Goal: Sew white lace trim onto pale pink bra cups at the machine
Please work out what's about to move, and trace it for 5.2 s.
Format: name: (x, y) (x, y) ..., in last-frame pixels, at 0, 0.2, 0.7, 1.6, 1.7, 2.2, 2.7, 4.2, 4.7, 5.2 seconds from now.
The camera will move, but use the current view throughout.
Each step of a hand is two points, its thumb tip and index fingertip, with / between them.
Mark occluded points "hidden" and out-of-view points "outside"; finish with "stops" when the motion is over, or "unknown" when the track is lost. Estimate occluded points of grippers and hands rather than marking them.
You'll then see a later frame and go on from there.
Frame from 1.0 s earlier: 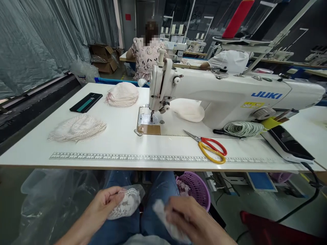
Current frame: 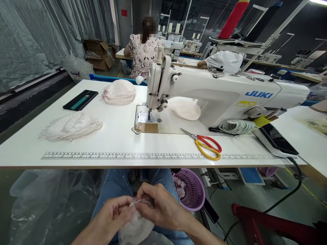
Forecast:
white lace cup piece with mesh lining: (135, 225) (135, 218) (139, 221) (131, 226) (131, 224) (129, 227) (126, 228) (119, 223) (118, 227) (117, 234)
white lace cup piece with mesh lining: (137, 226) (137, 219) (141, 223) (133, 226) (132, 225) (131, 228) (127, 230) (121, 223) (120, 227) (118, 235)
left hand: (135, 203)/(137, 211) (139, 205)/(142, 212) (145, 214)/(145, 219) (133, 216)/(130, 230) (131, 215)/(127, 229) (132, 228)/(127, 234) (125, 225)/(116, 236) (121, 220)/(117, 227) (117, 229)/(115, 235) (115, 225)/(114, 243)
right hand: (140, 205)/(139, 203) (139, 204)/(140, 202) (145, 206)/(144, 209) (136, 240)/(137, 218) (136, 232)/(141, 224) (137, 235)/(140, 226) (136, 226)/(135, 225) (125, 225)/(126, 218) (121, 232)/(128, 224) (124, 234)/(125, 226)

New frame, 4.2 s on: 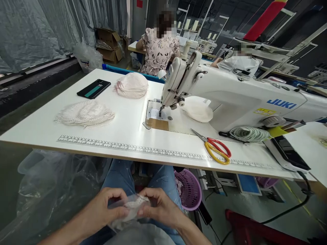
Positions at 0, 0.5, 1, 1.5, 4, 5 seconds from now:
white lace cup piece with mesh lining: (129, 211) (128, 215) (127, 221) (126, 218) (128, 82) hidden
white lace cup piece with mesh lining: (131, 211) (129, 215) (128, 222) (127, 219) (129, 83) hidden
left hand: (130, 209)/(126, 214) (127, 217)/(125, 221) (125, 213)/(123, 229) (118, 224)/(115, 232) (122, 84)/(123, 81) (90, 108)/(89, 112)
right hand: (136, 214)/(134, 208) (132, 220)/(136, 213) (135, 222)/(134, 214) (132, 217)/(134, 213) unknown

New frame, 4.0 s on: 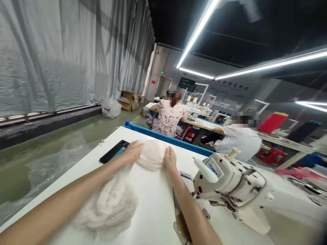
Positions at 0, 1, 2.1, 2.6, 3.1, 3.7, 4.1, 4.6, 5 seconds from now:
left hand: (145, 155)/(146, 150) (108, 200)/(107, 208) (105, 190)/(106, 199) unknown

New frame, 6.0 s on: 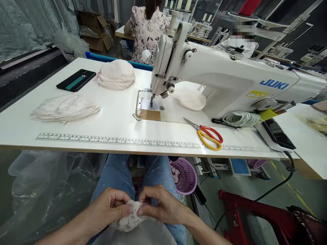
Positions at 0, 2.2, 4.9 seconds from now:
white lace panel: (129, 216) (124, 115) (139, 114)
white lace panel: (132, 216) (172, 121) hidden
left hand: (139, 205)/(135, 215) (140, 127)/(143, 124) (196, 113)/(197, 110)
right hand: (135, 219)/(140, 211) (173, 115)/(172, 122) (217, 99)/(209, 103)

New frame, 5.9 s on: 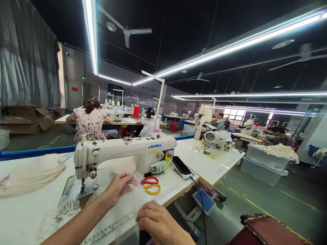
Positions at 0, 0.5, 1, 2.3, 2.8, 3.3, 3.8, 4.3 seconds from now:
sheer white mesh piece: (134, 201) (149, 215) outside (67, 228) (56, 218) stops
sheer white mesh piece: (132, 194) (139, 195) (121, 180) (121, 180) (126, 180) (129, 211) outside outside
left hand: (134, 172)/(136, 174) (149, 177)/(147, 176) (132, 227)/(132, 236) unknown
right hand: (143, 224)/(140, 235) (161, 204)/(157, 208) (131, 225)/(129, 226) (91, 200)/(89, 195) (135, 174)/(131, 178) (145, 227)/(145, 196) outside/(111, 242) outside

